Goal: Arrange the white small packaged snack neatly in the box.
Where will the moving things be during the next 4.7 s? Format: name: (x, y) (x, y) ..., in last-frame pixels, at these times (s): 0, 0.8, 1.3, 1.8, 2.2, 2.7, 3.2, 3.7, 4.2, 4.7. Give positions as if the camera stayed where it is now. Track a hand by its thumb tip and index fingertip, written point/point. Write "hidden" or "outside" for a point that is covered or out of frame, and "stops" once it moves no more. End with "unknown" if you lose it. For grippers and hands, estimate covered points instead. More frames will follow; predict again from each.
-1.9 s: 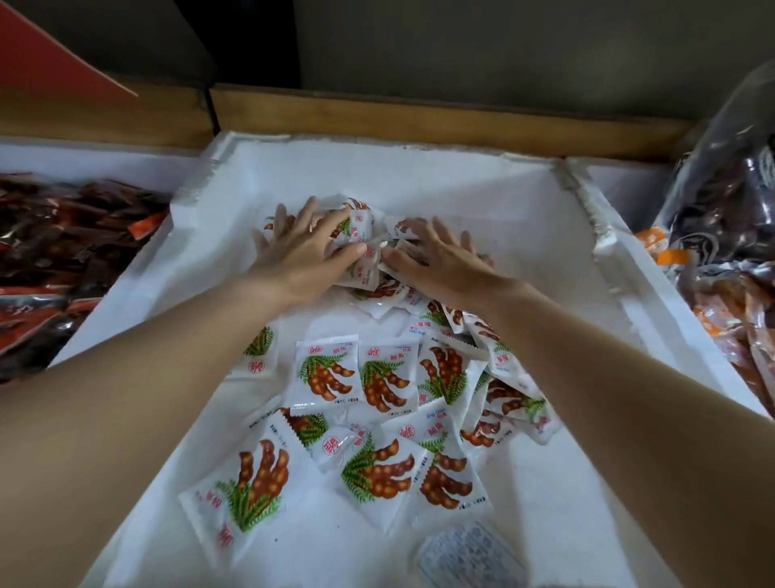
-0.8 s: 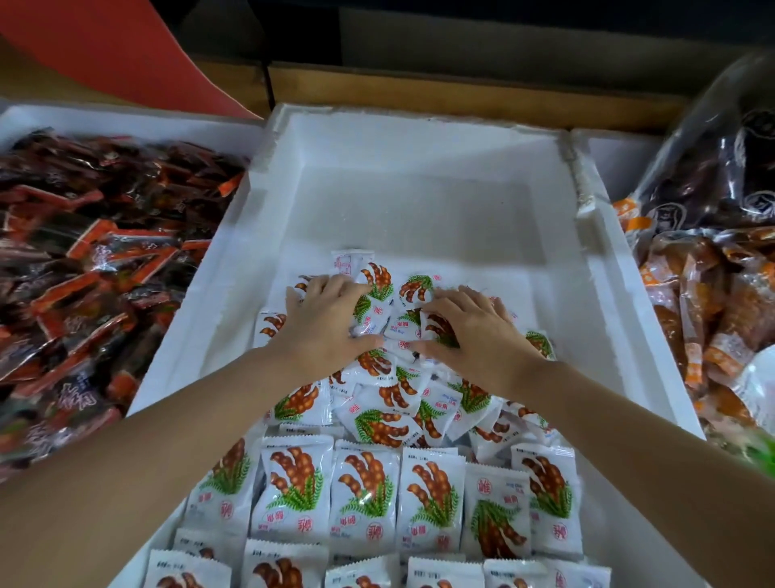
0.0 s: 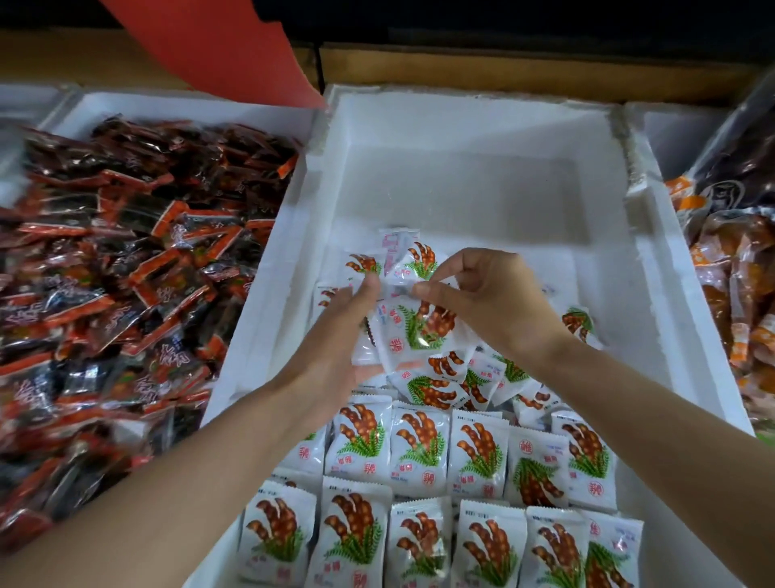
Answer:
white tamarind snack packet: (421, 327) (559, 496) (623, 581) (552, 567) stops
white tamarind snack packet: (378, 333) (420, 402) (521, 452) (527, 498) (473, 498) (420, 439) (414, 452) stops
white tamarind snack packet: hidden (353, 359) (353, 359) (353, 359) (353, 359) (353, 359) (353, 356) (354, 352) (392, 380) (427, 406)
white tamarind snack packet: hidden hidden (423, 338) (423, 338) (423, 338) (423, 338) (422, 339) (426, 314) (411, 350) (474, 428)
left hand: (382, 275)/(392, 283) (425, 377)/(397, 338) (545, 432)/(535, 410) (549, 526)/(544, 466) (483, 491)/(470, 444) (401, 541)/(388, 499) (378, 404)/(377, 375) (354, 339)/(349, 326) (375, 312)/(387, 321) (456, 393)/(450, 372)
right hand: (407, 286)/(426, 289) (529, 460)/(551, 472) (578, 530)/(558, 504) (543, 478)/(544, 474) (456, 522)/(459, 490) (412, 431)/(417, 412) (422, 366)/(420, 331) (426, 309)/(425, 304) (410, 363)/(402, 321) (452, 449)/(465, 408)

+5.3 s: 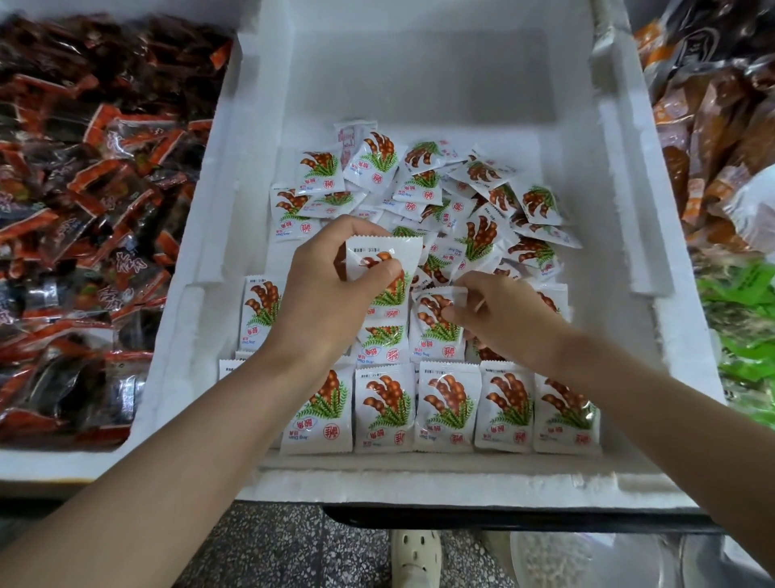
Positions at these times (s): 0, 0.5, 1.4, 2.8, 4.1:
white tamarind snack packet: (383, 276) (460, 306) (500, 320) hidden hidden
white tamarind snack packet: (481, 239) (481, 239) (481, 239) (521, 288) (481, 313)
white tamarind snack packet: hidden hidden (408, 240) (483, 253) (462, 290)
left hand: (400, 257)/(397, 233) (458, 261)/(445, 280) (464, 302)/(463, 255) (495, 257)/(477, 240) (463, 289)/(456, 261)
right hand: (441, 308)/(449, 302) (460, 279)/(462, 262) (502, 259)/(513, 228) (532, 260)/(530, 262) (464, 317)/(466, 288)

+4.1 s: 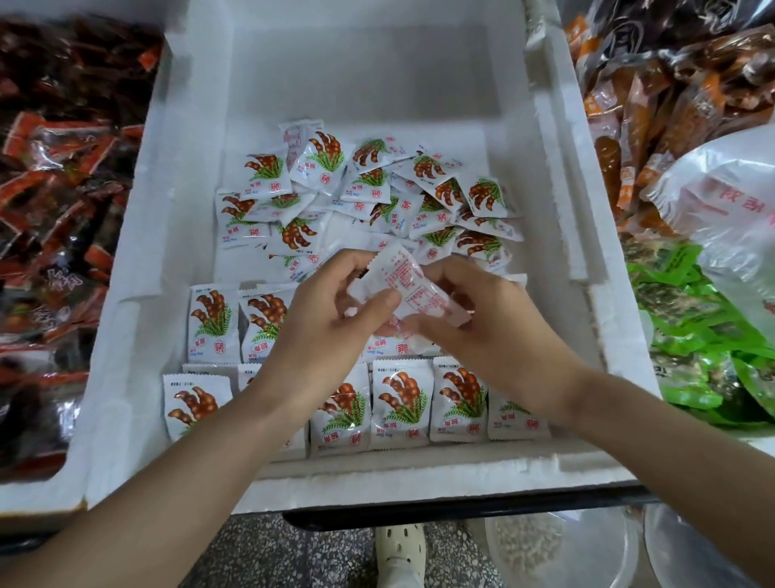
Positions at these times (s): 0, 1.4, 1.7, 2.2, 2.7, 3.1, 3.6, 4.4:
white tamarind snack packet: (424, 309) (443, 311) stops
white tamarind snack packet: (400, 289) (505, 310) stops
white tamarind snack packet: hidden hidden hidden (400, 214) (392, 200) (376, 229) (345, 202) (290, 209)
white tamarind snack packet: hidden hidden hidden hidden (472, 199) (381, 252) (381, 227) (328, 232)
white tamarind snack packet: (486, 195) (486, 195) (486, 195) (486, 195) (486, 195) (486, 195) (475, 195) (435, 228)
left hand: (400, 287)/(394, 260) (486, 355)/(494, 323) (475, 363)/(484, 334) (416, 239)/(408, 182) (385, 186)/(380, 203) (355, 195)/(372, 215) (385, 207)/(360, 192) (331, 211)/(306, 188)
right hand: (404, 315)/(405, 286) (507, 279)/(499, 270) (505, 276)/(487, 243) (451, 240)/(461, 184) (476, 182)/(489, 181) (394, 261)/(392, 266) (477, 214)/(481, 166) (440, 210)/(445, 206)

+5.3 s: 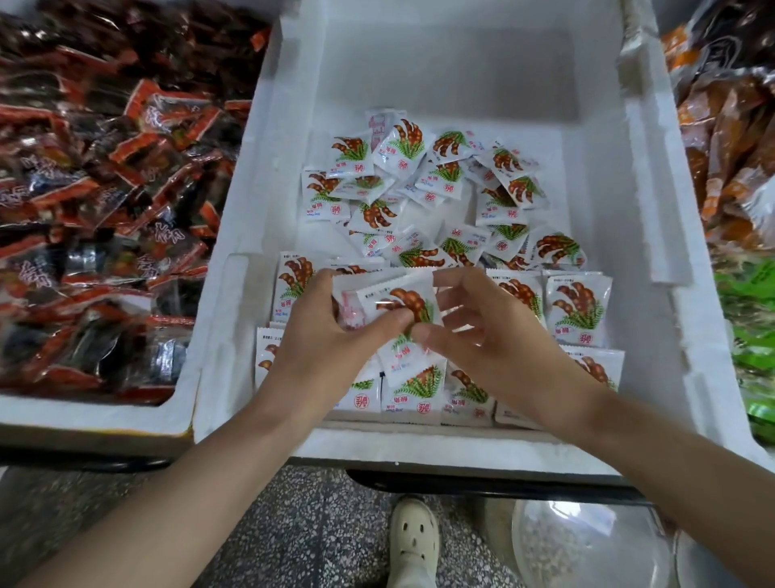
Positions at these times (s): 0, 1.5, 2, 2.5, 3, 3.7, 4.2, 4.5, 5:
white tamarind snack packet: (357, 303) (493, 332) (511, 324) (557, 353) (539, 381) (536, 386) stops
white tamarind snack packet: (385, 318) hidden hidden hidden hidden (413, 378) stops
white tamarind snack packet: (406, 323) hidden (474, 384) stops
white tamarind snack packet: hidden hidden hidden hidden hidden (529, 193) (525, 172) (544, 162) (480, 231)
white tamarind snack packet: hidden hidden hidden hidden hidden hidden (450, 240) (451, 204) (413, 248)
left hand: (412, 315)/(389, 283) (546, 327)/(540, 301) (526, 343)/(536, 311) (542, 353)/(529, 312) (466, 393)/(481, 349) (481, 236)/(479, 203) (465, 233)/(457, 220) (450, 185)/(435, 178) (456, 238)/(435, 208)
right hand: (408, 329)/(418, 288) (509, 311)/(501, 268) (526, 344)/(530, 271) (556, 341)/(582, 351) (542, 356)/(537, 351) (505, 218)/(515, 172) (529, 184)/(523, 167) (549, 158)/(549, 155) (498, 267)/(498, 223)

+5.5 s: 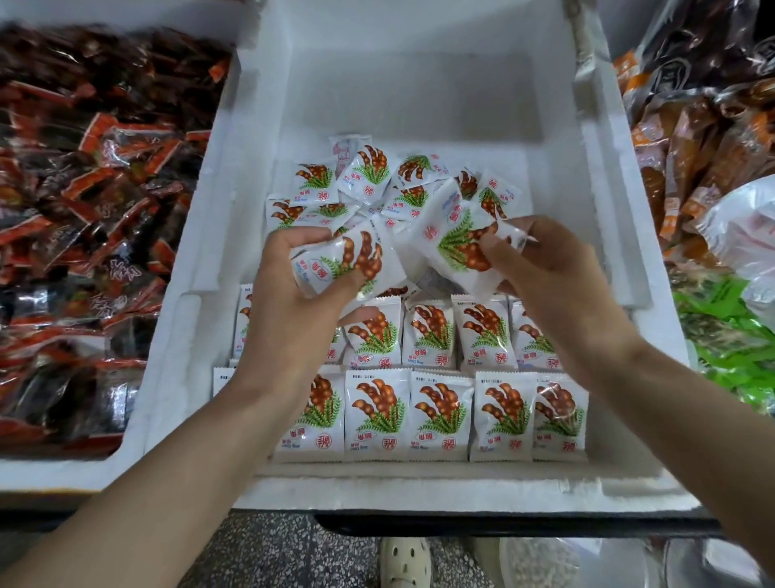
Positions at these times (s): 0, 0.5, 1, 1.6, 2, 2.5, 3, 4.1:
white tamarind snack packet: (466, 242) (430, 323) (430, 331) stops
white tamarind snack packet: (351, 264) (338, 282) (373, 301) (494, 313) (487, 327) stops
white tamarind snack packet: hidden (458, 231) (458, 231) (458, 231) (458, 231) (459, 233) (455, 233) (158, 279)
white tamarind snack packet: (496, 200) (496, 200) (496, 200) (496, 200) (496, 200) (490, 203) (503, 216) (278, 279)
left hand: (366, 268)/(336, 233) (350, 282)/(341, 253) (357, 284)/(352, 305) (446, 365)/(454, 340) (447, 375)/(454, 361) (468, 226)/(439, 202) (463, 241)/(456, 227) (162, 273)/(138, 258)
right hand: (484, 235)/(482, 240) (422, 294)/(406, 282) (421, 269)/(413, 261) (487, 283)/(483, 281) (475, 301)/(466, 273) (496, 218)/(520, 176) (502, 206)/(511, 188) (274, 272)/(290, 248)

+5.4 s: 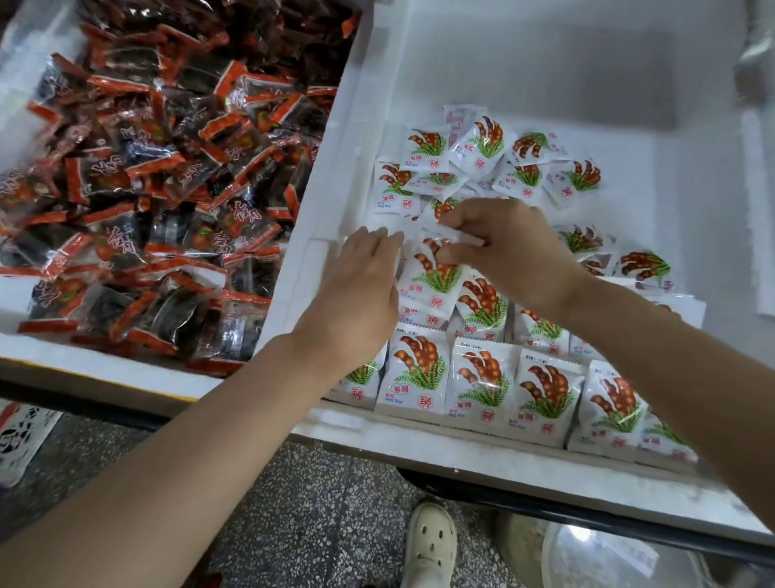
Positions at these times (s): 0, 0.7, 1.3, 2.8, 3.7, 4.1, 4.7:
white tamarind snack packet: (435, 269) (424, 298) (424, 298) (424, 298) (424, 298) (424, 298) hidden
white tamarind snack packet: hidden (510, 191) (520, 203) (741, 249) (677, 330) (686, 338) (702, 351)
white tamarind snack packet: hidden hidden (447, 195) (582, 256) (628, 301) (661, 304) (612, 262)
left hand: (384, 270)/(398, 221) (442, 197)/(440, 162) (449, 213)/(451, 185) (602, 260)/(611, 242) (631, 326)/(635, 294) (646, 343)/(670, 299) (482, 294)/(500, 255)
right hand: (437, 253)/(433, 240) (495, 199)/(504, 156) (519, 207)/(507, 183) (720, 249)/(751, 222) (682, 296)/(678, 269) (681, 292)/(668, 288) (617, 246)/(615, 239)

